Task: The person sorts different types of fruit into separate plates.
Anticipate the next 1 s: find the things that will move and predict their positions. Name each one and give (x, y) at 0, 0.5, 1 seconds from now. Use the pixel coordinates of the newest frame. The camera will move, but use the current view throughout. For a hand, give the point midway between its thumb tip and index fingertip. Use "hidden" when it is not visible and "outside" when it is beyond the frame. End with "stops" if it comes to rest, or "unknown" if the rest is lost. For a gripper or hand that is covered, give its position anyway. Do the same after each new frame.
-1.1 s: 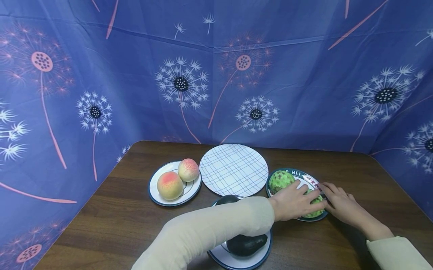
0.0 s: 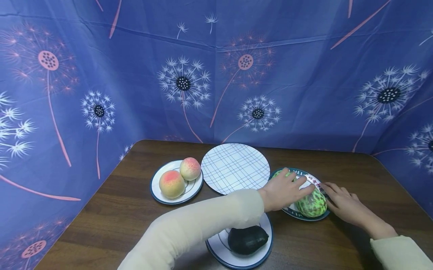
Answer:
left hand: (309, 196) (287, 179) (254, 168)
right hand: (328, 195) (331, 192) (340, 187)

